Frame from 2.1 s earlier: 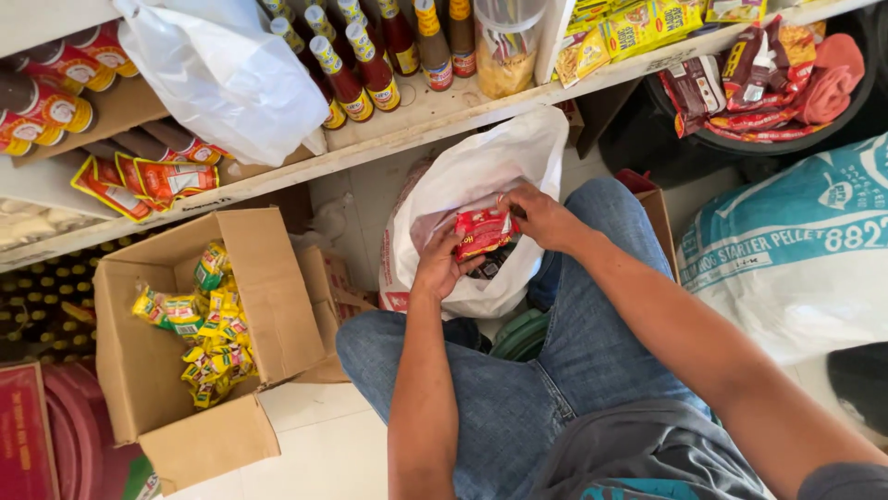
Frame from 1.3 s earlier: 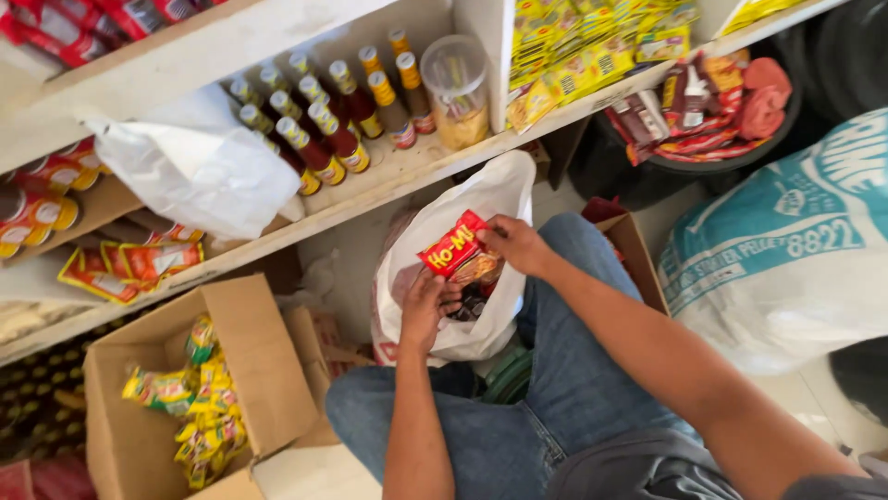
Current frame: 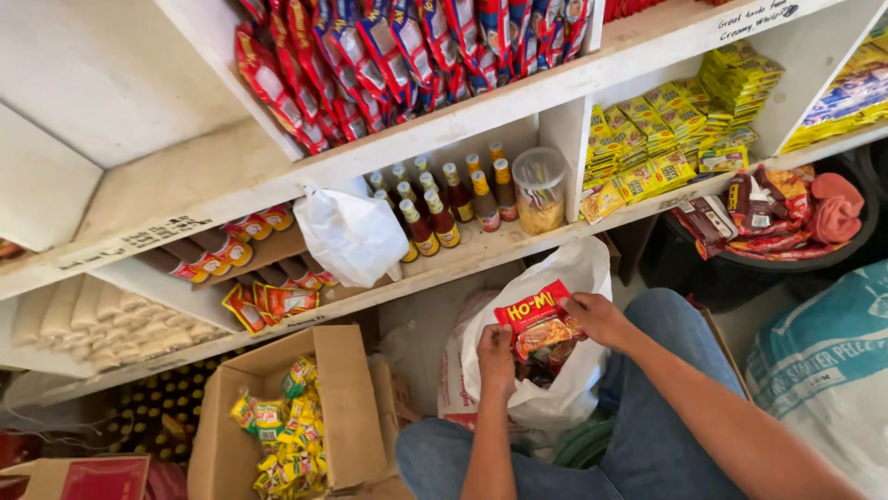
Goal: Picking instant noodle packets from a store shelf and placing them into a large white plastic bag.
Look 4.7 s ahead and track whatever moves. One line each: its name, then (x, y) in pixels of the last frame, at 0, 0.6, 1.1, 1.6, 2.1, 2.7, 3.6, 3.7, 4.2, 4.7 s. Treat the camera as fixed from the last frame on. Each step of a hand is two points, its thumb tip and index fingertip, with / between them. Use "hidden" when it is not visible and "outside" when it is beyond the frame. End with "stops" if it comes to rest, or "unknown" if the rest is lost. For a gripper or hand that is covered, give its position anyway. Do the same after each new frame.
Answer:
red Ho-Mi instant noodle packet: (540, 321) (521, 331) (529, 345) (527, 343) (524, 341) (529, 340) (527, 339) (528, 338) (530, 333) (527, 329)
left hand: (507, 325)/(510, 332) (495, 314)/(499, 323) (491, 326)/(496, 338) (489, 325)/(493, 334) stops
right hand: (559, 301)/(564, 318) (539, 297)/(531, 310) (537, 311)/(535, 316) (538, 302)/(535, 315) (538, 300)/(541, 313) (543, 298)/(544, 313) (543, 296)/(546, 308) (547, 296)/(554, 308) (546, 288)/(549, 305) (545, 285)/(550, 301)

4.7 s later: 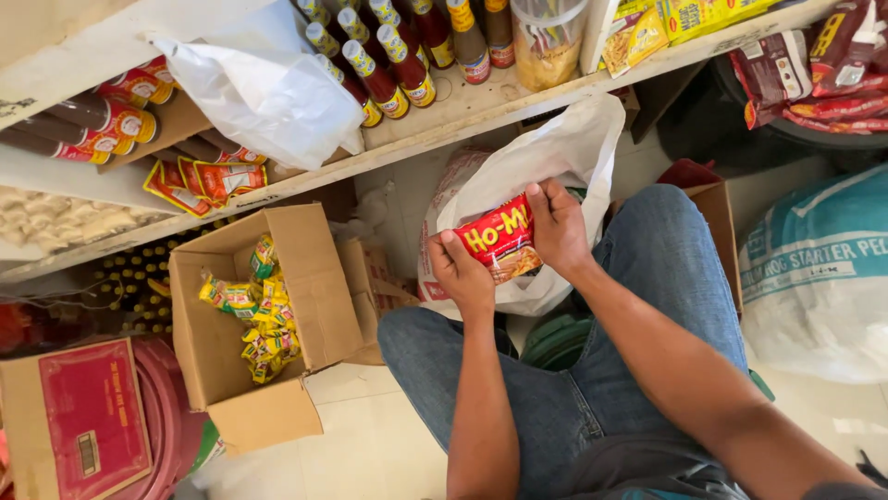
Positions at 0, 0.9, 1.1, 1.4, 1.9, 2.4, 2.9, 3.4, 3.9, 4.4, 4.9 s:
red Ho-Mi instant noodle packet: (501, 243) (494, 233) (495, 230) (492, 234) (508, 255) (507, 250) (503, 248) (540, 218) (510, 237) stops
left hand: (446, 235)/(460, 243) (447, 226)/(460, 231) (446, 229)/(460, 232) (440, 234)/(455, 232) (457, 229)/(480, 234) (448, 231)/(472, 231) (444, 232)/(457, 244) (483, 223)/(507, 214) (464, 224)/(479, 223) (449, 225)/(479, 215) (445, 227)/(477, 218)
right hand: (531, 188)/(535, 208) (527, 183)/(532, 205) (531, 182)/(537, 206) (529, 185)/(536, 207) (521, 197)/(535, 218) (527, 192)/(534, 213) (526, 191)/(537, 215) (504, 242)/(505, 232) (531, 192)/(537, 199) (532, 190)/(543, 208) (529, 191)/(542, 211)

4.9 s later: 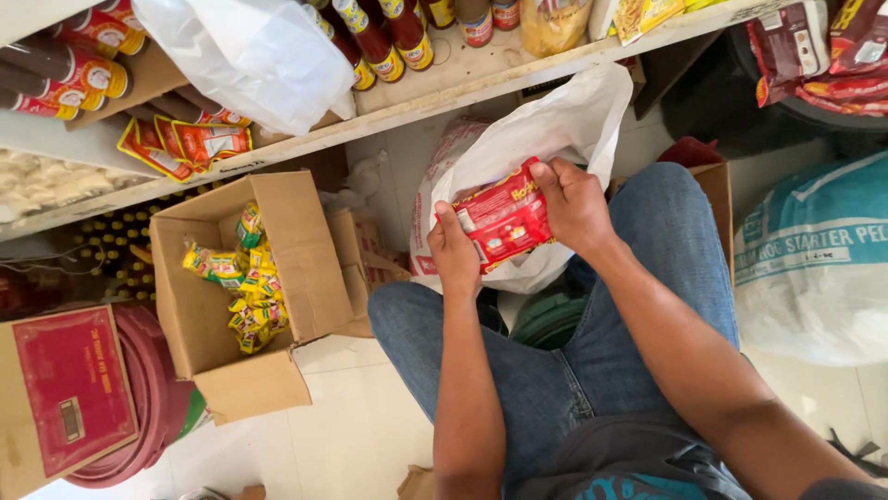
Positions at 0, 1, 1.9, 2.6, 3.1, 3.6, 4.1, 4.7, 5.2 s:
red Ho-Mi instant noodle packet: (502, 219) (496, 223) (487, 227) (499, 229) (496, 223) (492, 222) (497, 224) (527, 203) (502, 216)
left hand: (440, 205)/(473, 197) (426, 212)/(430, 199) (431, 214)/(445, 222) (448, 208)/(468, 201) (443, 209)/(459, 196) (435, 213)/(450, 195) (440, 207)/(462, 206) (476, 203)/(502, 200) (454, 207)/(485, 203)
right hand: (529, 168)/(542, 190) (540, 158)/(476, 199) (515, 176)/(517, 192) (522, 173)/(524, 192) (520, 161)/(527, 187) (524, 159)/(529, 184) (524, 168)/(535, 192) (503, 212)/(504, 209) (530, 168)/(541, 177)

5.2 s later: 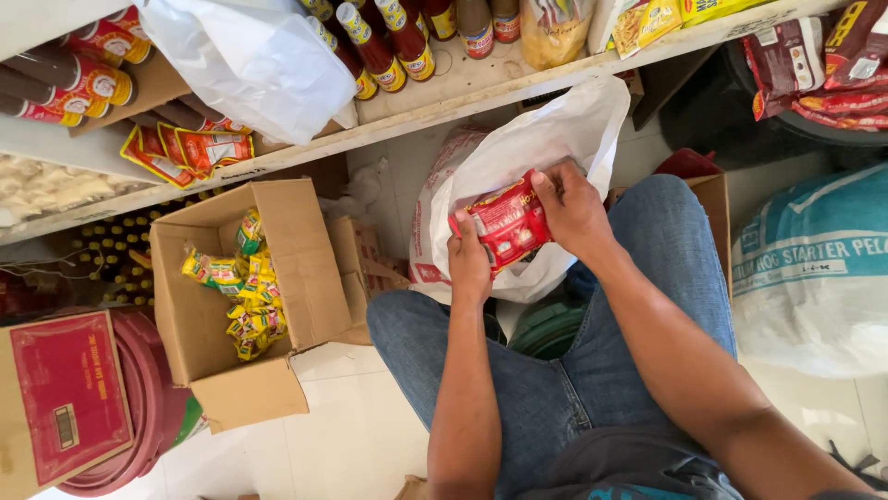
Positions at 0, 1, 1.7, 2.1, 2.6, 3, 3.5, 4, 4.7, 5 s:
red Ho-Mi instant noodle packet: (505, 224) (481, 225) (507, 227) (512, 224) (496, 227) (489, 221) (498, 215) (498, 216) (507, 225) (510, 238)
left hand: (458, 214)/(488, 211) (445, 219)/(473, 227) (455, 220)/(463, 213) (449, 217)/(461, 230) (444, 217)/(458, 231) (434, 219)/(449, 227) (444, 216)/(457, 228) (446, 217)/(458, 230) (467, 234)/(473, 236) (480, 239)/(483, 238)
right hand: (534, 177)/(544, 186) (519, 196)/(522, 194) (548, 170)/(492, 190) (528, 197)/(505, 194) (527, 188)/(505, 201) (525, 189)/(510, 195) (531, 183)/(529, 193) (533, 181)/(530, 194) (534, 211)/(530, 214) (533, 220)/(527, 218)

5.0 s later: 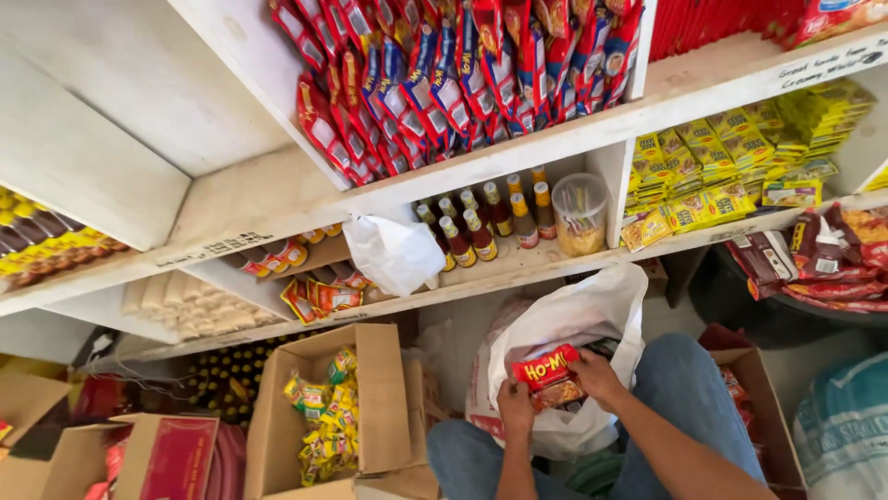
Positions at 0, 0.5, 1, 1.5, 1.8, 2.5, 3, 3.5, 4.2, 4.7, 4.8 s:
red Ho-Mi instant noodle packet: (549, 378) (556, 396) (544, 346) (508, 250) (490, 196) outside outside outside outside (460, 5) (460, 5)
left hand: (523, 376)/(525, 376) (523, 398)/(526, 397) (507, 357)/(511, 357) (460, 266)/(463, 264) (438, 213)/(439, 210) (469, 0)/outside outside (467, 12)/outside (471, 45)/(410, 0) (540, 318)/(543, 319) (548, 353)/(552, 356)
right hand: (569, 363)/(564, 362) (579, 375)/(569, 373) (575, 325)/(566, 326) (548, 232)/(539, 233) (537, 181)/(530, 174) (444, 69)/(447, 34) (512, 303)/(504, 295) (551, 437)/(549, 442) (561, 434)/(560, 441) (565, 436)/(564, 444) (566, 438)/(566, 447)

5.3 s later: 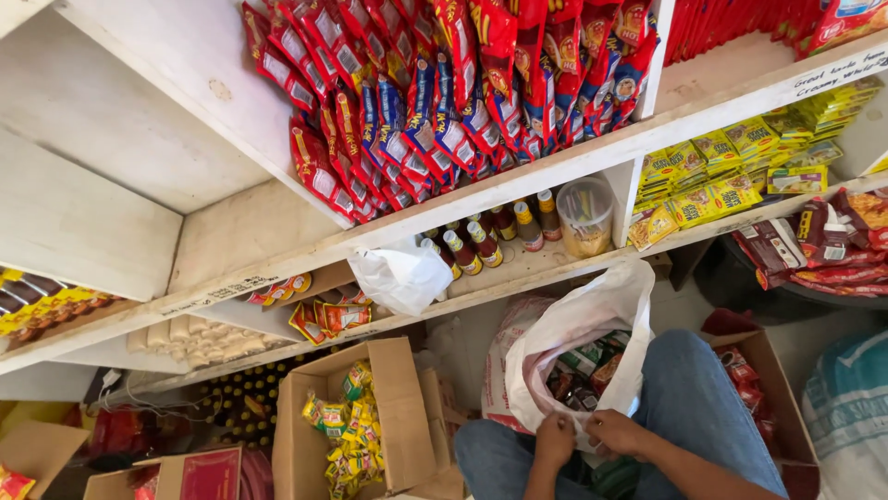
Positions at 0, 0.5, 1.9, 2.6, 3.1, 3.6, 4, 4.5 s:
left hand: (573, 412)/(574, 414) (570, 409)/(573, 413) (565, 406)/(570, 408) (564, 406)/(569, 408) (562, 402)/(566, 404) stops

